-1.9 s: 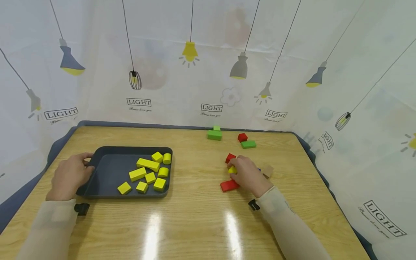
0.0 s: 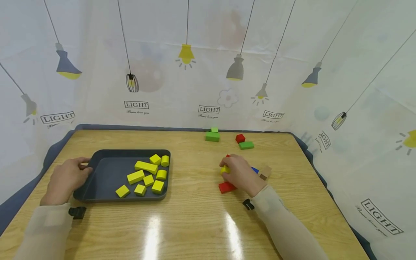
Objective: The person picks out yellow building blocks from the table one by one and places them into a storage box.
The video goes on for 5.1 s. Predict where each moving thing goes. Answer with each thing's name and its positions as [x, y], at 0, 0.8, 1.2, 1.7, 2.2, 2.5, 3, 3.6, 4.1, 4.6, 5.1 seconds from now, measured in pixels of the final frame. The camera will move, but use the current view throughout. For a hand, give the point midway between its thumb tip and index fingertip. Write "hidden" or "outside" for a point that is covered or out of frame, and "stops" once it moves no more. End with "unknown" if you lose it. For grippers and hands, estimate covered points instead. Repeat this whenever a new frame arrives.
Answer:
small yellow block: [225, 169] [203, 163] [184, 162] [162, 161] [140, 165] [132, 168] [118, 174] [119, 174] [121, 171] stops
right hand: [221, 168] [199, 164] [182, 162] [163, 161] [144, 164] [134, 169] [120, 174] [126, 170] [141, 166] [163, 162] [188, 159]

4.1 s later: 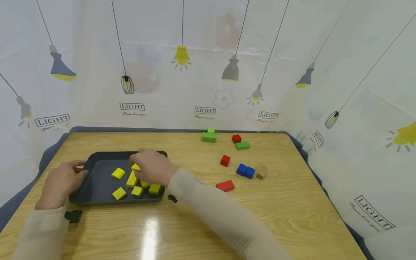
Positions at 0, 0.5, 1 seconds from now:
right hand: [137, 168] [159, 163] [185, 160]

